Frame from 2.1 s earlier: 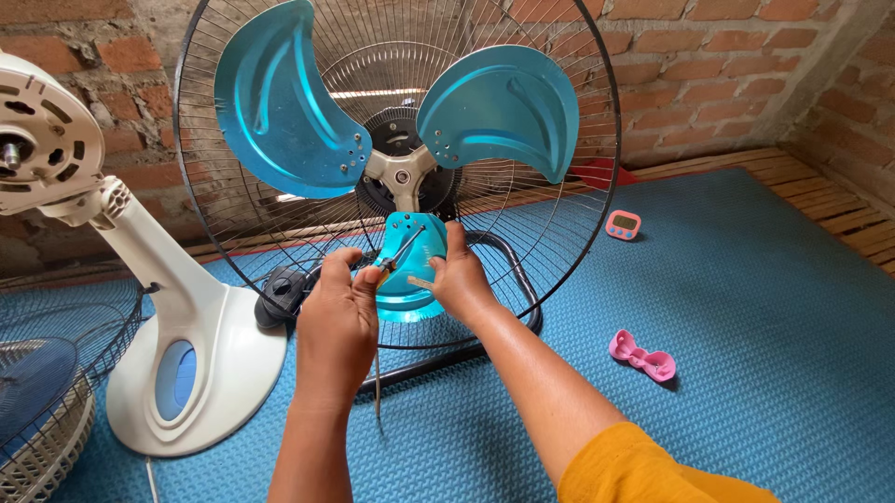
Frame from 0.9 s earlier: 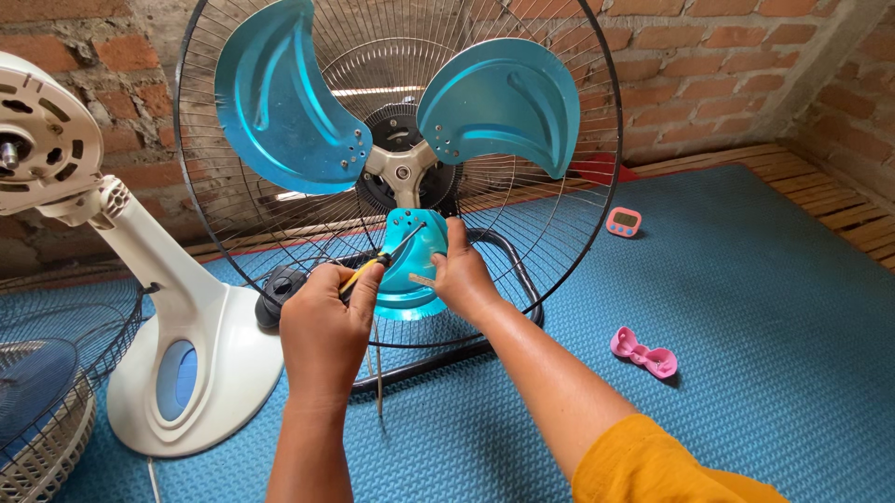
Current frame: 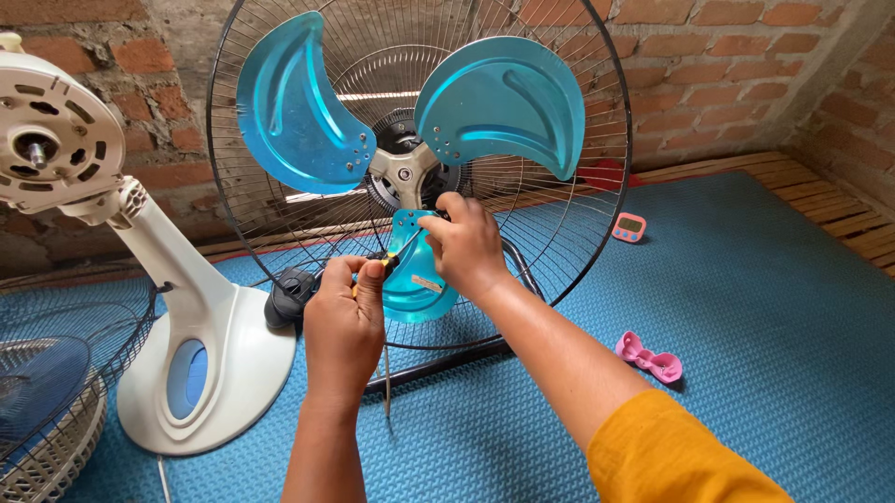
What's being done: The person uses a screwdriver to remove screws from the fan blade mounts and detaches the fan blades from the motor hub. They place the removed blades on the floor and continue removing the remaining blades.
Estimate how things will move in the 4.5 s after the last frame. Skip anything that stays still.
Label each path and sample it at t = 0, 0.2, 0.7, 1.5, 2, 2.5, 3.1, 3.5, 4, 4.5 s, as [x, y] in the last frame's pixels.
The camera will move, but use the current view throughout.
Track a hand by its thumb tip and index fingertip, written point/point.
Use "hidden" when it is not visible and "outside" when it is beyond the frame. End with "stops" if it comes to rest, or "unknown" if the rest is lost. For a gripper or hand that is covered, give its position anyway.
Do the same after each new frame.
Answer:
yellow and black screwdriver: [389, 261] [389, 263] [380, 261] [352, 273] [362, 263] [368, 265] [415, 263] [559, 289] [606, 321] [587, 341]
small metal screw: [424, 226] [427, 226] [425, 226] hidden hidden hidden [464, 234] hidden hidden hidden
left hand: [380, 261]/[371, 274] [383, 278]/[356, 266] [367, 265]/[343, 254] [338, 279]/[331, 274] [345, 274]/[339, 267] [352, 275]/[345, 266] [400, 271]/[391, 264] [555, 294]/[541, 284] [603, 323]/[592, 314] [582, 344]/[572, 335]
right hand: [431, 239]/[423, 223] [434, 235]/[422, 221] [427, 237]/[425, 225] [437, 235]/[434, 236] [436, 234]/[433, 238] [431, 235]/[425, 234] [476, 238]/[472, 234] [581, 240]/[588, 238] [636, 318]/[636, 316] [632, 351]/[627, 354]

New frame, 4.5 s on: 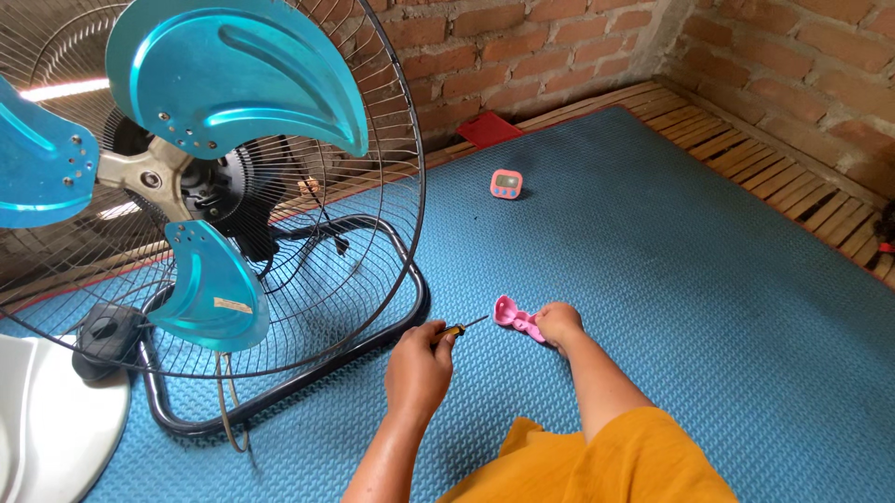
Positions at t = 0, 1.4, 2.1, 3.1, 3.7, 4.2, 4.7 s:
yellow and black screwdriver: [456, 330] [409, 321] [107, 320] [97, 303] [91, 303] [86, 295] [68, 290]
left hand: [448, 335]/[441, 325] [399, 330]/[391, 315] [84, 351]/[68, 336] [73, 328]/[63, 312] [63, 326]/[57, 313] [51, 315]/[54, 305] [36, 321]/[15, 291]
right hand: [536, 317]/[532, 321] [488, 250]/[491, 238] [224, 248]/[238, 206] [227, 239]/[233, 221] stops

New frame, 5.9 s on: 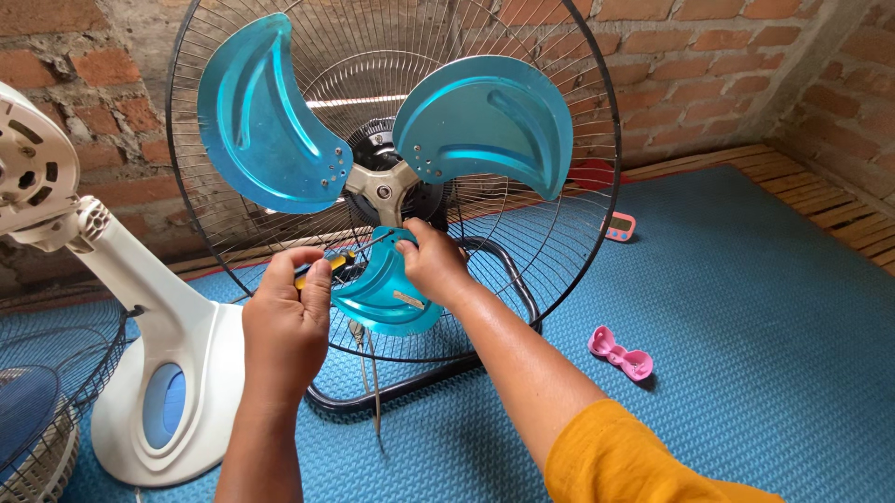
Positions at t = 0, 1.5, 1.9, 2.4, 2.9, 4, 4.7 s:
yellow and black screwdriver: [340, 260] [326, 271] [325, 270] [326, 270] [325, 270] [337, 269] [330, 267]
left hand: [324, 267]/[320, 261] [293, 261]/[298, 268] [312, 282]/[294, 271] [318, 269]/[309, 275] [306, 271]/[303, 280] [327, 266]/[321, 272] [327, 276]/[308, 273]

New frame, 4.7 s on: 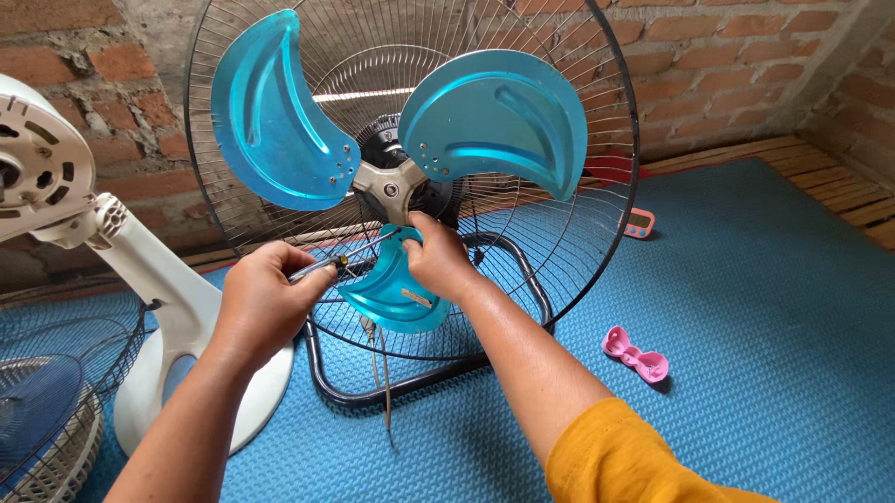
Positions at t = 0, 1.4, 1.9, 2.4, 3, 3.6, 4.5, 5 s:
left hand: [331, 272]/[313, 269] [306, 266]/[283, 259] [307, 263]/[281, 252] [310, 277]/[284, 255] [307, 273]/[287, 260] [308, 269]/[287, 255] [308, 269]/[307, 272] [321, 280]/[305, 283]
right hand: [406, 243]/[409, 214] [405, 245]/[412, 213] [405, 243]/[410, 215] [406, 243]/[412, 213] [406, 242]/[412, 212] [407, 243]/[412, 215] [408, 248]/[388, 221] [400, 228]/[393, 228]

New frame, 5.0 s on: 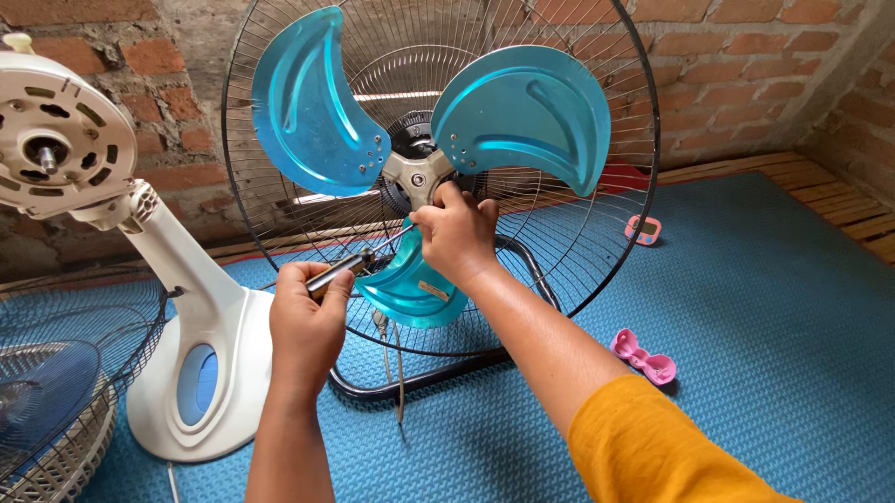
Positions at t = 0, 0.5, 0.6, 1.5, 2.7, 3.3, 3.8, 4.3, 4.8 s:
yellow and black screwdriver: [357, 260] [334, 263] [333, 262] [334, 267] [334, 263] [374, 269] [464, 279] [631, 302] [619, 321]
small metal screw: [415, 224] hidden hidden hidden hidden [433, 240] hidden hidden hidden
left hand: [348, 271]/[330, 274] [309, 264]/[302, 288] [309, 264]/[301, 287] [317, 266]/[306, 287] [316, 264]/[304, 279] [353, 273]/[334, 282] [445, 266]/[423, 283] [629, 289]/[602, 293] [629, 322]/[609, 314]
right hand: [421, 225]/[413, 225] [428, 228]/[411, 225] [425, 229]/[411, 222] [418, 229]/[419, 238] [419, 233]/[414, 239] [438, 250]/[440, 246] [539, 263]/[535, 256] [661, 271]/[658, 257] [636, 329]/[632, 322]

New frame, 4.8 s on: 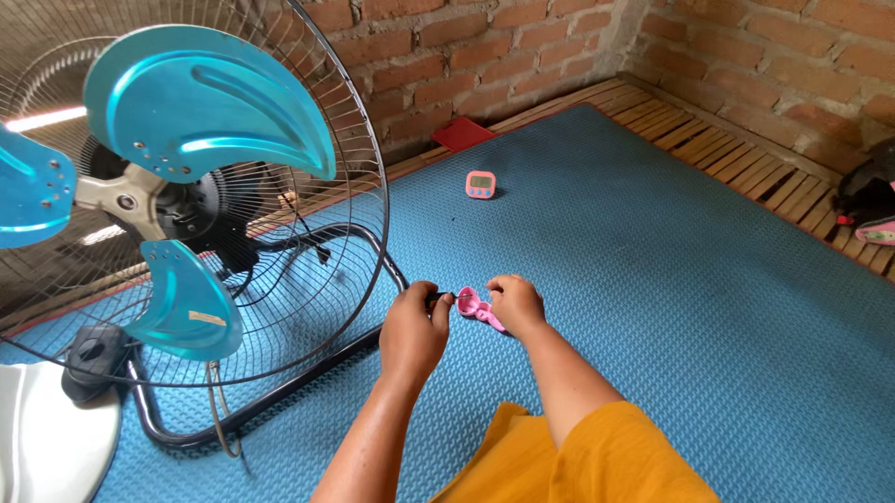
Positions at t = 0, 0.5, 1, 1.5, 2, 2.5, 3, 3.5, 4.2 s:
yellow and black screwdriver: [441, 296] [441, 302] [428, 285] [193, 295] [55, 328] [53, 323] stops
left hand: [447, 295]/[433, 291] [448, 300]/[433, 296] [430, 285]/[414, 281] [175, 301]/[167, 292] [4, 340]/[7, 343] [3, 334]/[11, 336] [6, 334]/[19, 336] [12, 335]/[28, 336] [34, 329]/[15, 321]
right hand: [494, 291]/[491, 286] [483, 291]/[482, 278] [475, 247]/[479, 235] [359, 180]/[362, 171] [186, 252]/[209, 214] [190, 261]/[197, 243] [193, 263]/[198, 257] stops

